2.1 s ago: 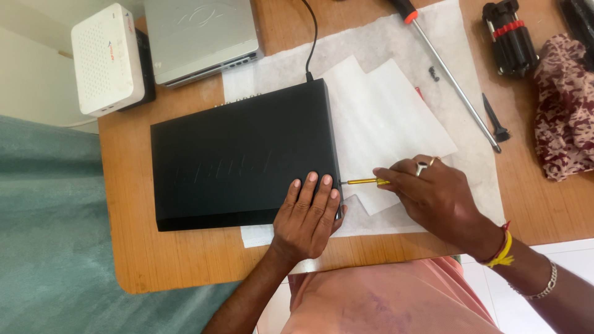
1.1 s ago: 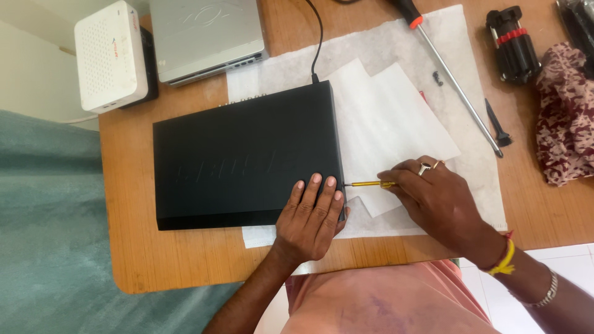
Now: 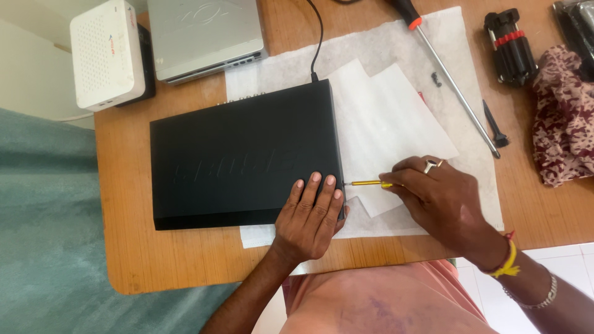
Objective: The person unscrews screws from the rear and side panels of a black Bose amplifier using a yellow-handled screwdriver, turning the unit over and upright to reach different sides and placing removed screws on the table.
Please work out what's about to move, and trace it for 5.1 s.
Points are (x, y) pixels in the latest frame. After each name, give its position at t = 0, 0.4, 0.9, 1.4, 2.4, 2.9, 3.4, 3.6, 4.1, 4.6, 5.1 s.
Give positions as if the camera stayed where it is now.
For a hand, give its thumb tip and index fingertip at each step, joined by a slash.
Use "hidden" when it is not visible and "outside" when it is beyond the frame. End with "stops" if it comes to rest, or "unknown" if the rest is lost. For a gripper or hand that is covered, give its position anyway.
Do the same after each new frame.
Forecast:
yellow-handled screwdriver: (381, 183) (381, 182) (384, 181) (381, 179) (430, 174) (433, 178) (389, 175) (386, 172) (380, 167) (379, 163) (389, 171)
white foam sheet: (387, 133) (387, 133) (387, 133) (387, 133) (387, 133) (375, 139) (368, 135) stops
right hand: (387, 187)/(385, 177) (388, 188)/(385, 175) (388, 194)/(387, 174) (388, 186)/(386, 173) (422, 157)/(428, 143) (426, 163)/(429, 146) (363, 180)/(361, 178) (361, 178)/(359, 176) (355, 177)/(352, 173) (369, 178)/(374, 164) (395, 180)/(389, 163)

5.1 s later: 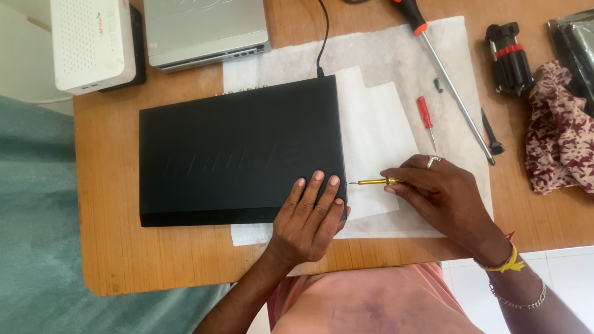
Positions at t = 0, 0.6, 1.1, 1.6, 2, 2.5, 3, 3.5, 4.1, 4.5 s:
right hand: (391, 190)/(385, 173) (388, 191)/(383, 173) (390, 195)/(386, 176) (388, 196)/(383, 176) (390, 196)/(383, 180) (393, 191)/(388, 173) (395, 188)/(391, 173) (391, 190)/(388, 171) (395, 185)/(393, 177) (362, 188)/(357, 184)

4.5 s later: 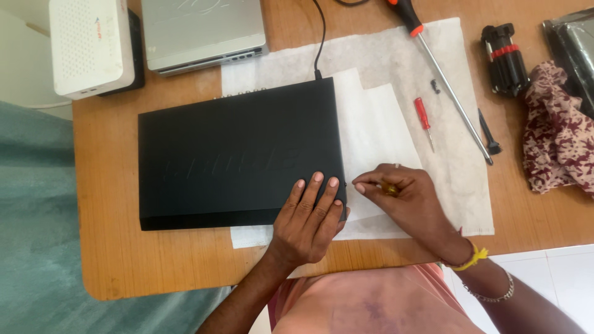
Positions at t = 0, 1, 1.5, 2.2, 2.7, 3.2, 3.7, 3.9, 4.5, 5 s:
black Bose amplifier: (239, 156) (239, 156) (239, 156) (239, 156) (239, 156) (239, 156) (239, 156) (239, 156) (228, 170) (204, 163)
yellow-handled screwdriver: (385, 186) (364, 188) (374, 188) (374, 189) (376, 188) (453, 125) (470, 92) (485, 98) (354, 148) (352, 145)
small black screw: hidden hidden (349, 182) (346, 182) (347, 184) (379, 149) (416, 109) (433, 91) stops
left hand: (345, 211)/(336, 201) (349, 216)/(338, 202) (347, 214)/(337, 202) (347, 216)/(339, 201) (347, 213)/(338, 203) (346, 210)/(338, 198) (336, 216)/(315, 191) (214, 204)/(183, 195) (152, 201)/(155, 210) (98, 204)/(96, 184)
right hand: (361, 189)/(356, 184) (352, 194)/(354, 186) (356, 191)/(353, 182) (354, 193)/(353, 186) (353, 193)/(352, 188) (437, 131)/(438, 117) (468, 97)/(468, 78) (448, 100)/(444, 88) (335, 159)/(342, 117) (332, 160)/(338, 111)

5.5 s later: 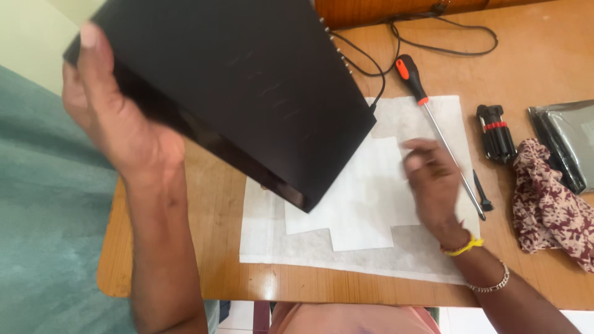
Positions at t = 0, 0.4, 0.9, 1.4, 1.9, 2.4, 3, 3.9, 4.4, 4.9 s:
black Bose amplifier: (241, 79) (297, 76) (291, 44) (247, 41) (259, 62) (256, 62) (253, 63) (254, 67) (251, 74) (258, 70)
yellow-handled screwdriver: (413, 156) (456, 125) outside outside outside outside hidden outside outside outside
left hand: (89, 40)/(117, 42) (196, 12)/(198, 1) (259, 8)/outside (287, 7)/outside (296, 16)/outside (297, 17)/outside (294, 6)/outside outside outside outside
right hand: (405, 160)/(407, 149) (451, 139)/(459, 128) outside unknown

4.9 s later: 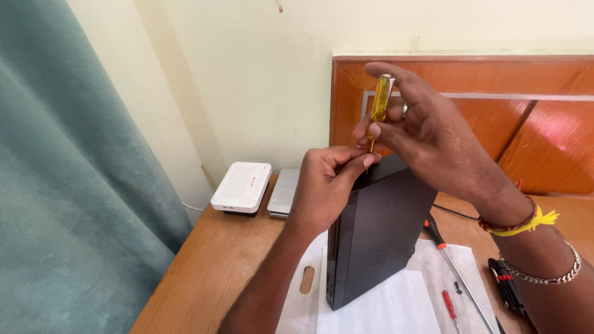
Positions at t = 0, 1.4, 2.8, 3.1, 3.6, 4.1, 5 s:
yellow-handled screwdriver: (378, 113) (372, 118) (388, 114) (389, 116) (381, 112) (376, 113) (394, 152)
left hand: (375, 156)/(380, 155) (375, 156)/(371, 167) (371, 167)/(377, 163) (371, 169)/(375, 166) (372, 160)/(375, 158) (374, 159)/(373, 165) (352, 171)/(347, 160)
right hand: (374, 129)/(368, 77) (366, 144)/(364, 107) (385, 136)/(368, 100) (372, 140)/(366, 122) (369, 138)/(365, 100) (367, 137)/(370, 117) (366, 176)/(374, 171)

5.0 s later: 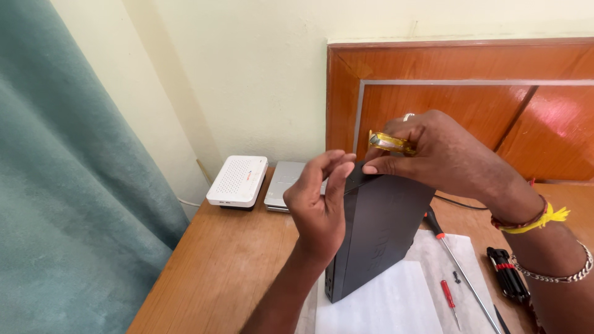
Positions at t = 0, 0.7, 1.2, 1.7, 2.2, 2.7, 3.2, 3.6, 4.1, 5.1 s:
black Bose amplifier: (378, 225) (378, 225) (375, 224) (375, 224) (373, 225) (374, 225) (391, 188) (389, 202) (347, 210) (375, 292)
yellow-handled screwdriver: (390, 143) (384, 146) (375, 146) (377, 144) (373, 149) (376, 150) (499, 208) (485, 296) (488, 326) hidden
small black screw: hidden hidden hidden (365, 167) (398, 187) (429, 206) (459, 225) (466, 267) (473, 309) hidden
left hand: (347, 164)/(342, 153) (362, 189)/(346, 167) (361, 190)/(346, 170) (360, 189)/(345, 170) (360, 189)/(345, 171) (364, 190)/(347, 171) (372, 201)/(353, 169) (356, 200)/(340, 180) (295, 196)/(301, 190) (274, 296)/(277, 295)
right hand: (362, 169)/(370, 163) (364, 171)/(374, 157) (364, 174)/(367, 160) (369, 170)/(370, 156) (361, 171)/(370, 161) (364, 171)/(370, 157) (469, 228)/(467, 221) (473, 303)/(476, 298) (488, 333)/(488, 325) (463, 271)/(450, 267)

